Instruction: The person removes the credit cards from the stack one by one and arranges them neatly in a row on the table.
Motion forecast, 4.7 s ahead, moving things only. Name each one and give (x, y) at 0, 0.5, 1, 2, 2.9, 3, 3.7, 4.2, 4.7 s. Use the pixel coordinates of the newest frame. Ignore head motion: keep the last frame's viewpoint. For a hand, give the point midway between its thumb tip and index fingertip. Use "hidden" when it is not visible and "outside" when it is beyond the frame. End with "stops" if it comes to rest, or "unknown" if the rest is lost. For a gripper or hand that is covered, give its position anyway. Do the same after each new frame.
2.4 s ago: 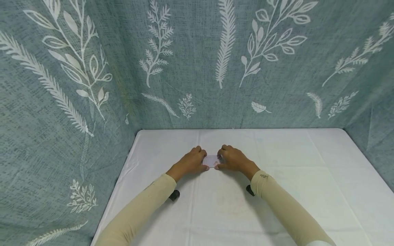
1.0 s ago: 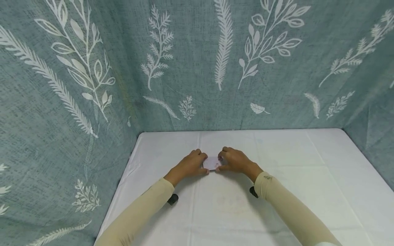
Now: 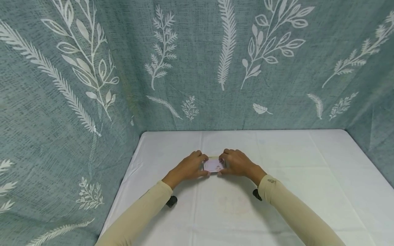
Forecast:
lavender floral credit card: (213, 165) (212, 166) (211, 167) (211, 169) (208, 172) (207, 172) (205, 173) (204, 175) (201, 176)
left hand: (201, 166) (200, 167) (199, 167) (197, 170) (194, 172) (193, 172) (191, 174) (189, 176) (186, 177)
right hand: (211, 165) (210, 167) (210, 167) (210, 169) (207, 171) (206, 171) (205, 173) (203, 175) (200, 176)

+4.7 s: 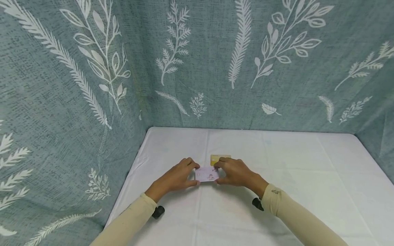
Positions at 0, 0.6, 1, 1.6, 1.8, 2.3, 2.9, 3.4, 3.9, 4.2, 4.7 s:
lavender floral credit card: (207, 174) (205, 175) (205, 176) (202, 177) (201, 178) (199, 178) (198, 179) (197, 179) stops
left hand: (192, 174) (190, 175) (190, 175) (187, 176) (186, 176) (184, 177) (184, 178) stops
right hand: (206, 174) (205, 175) (205, 177) (202, 178) (201, 178) (200, 179) (199, 180) (198, 180) stops

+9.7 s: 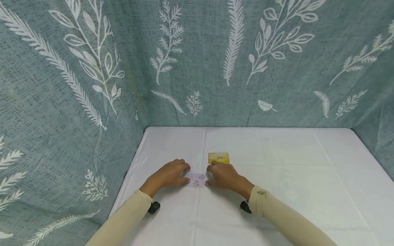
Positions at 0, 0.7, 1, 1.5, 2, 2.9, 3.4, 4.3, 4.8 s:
left hand: (182, 174) (189, 168) (193, 166) (196, 163) (197, 162) (199, 159) (201, 158) stops
right hand: (199, 176) (206, 171) (209, 168) (212, 165) (216, 162) (218, 160) stops

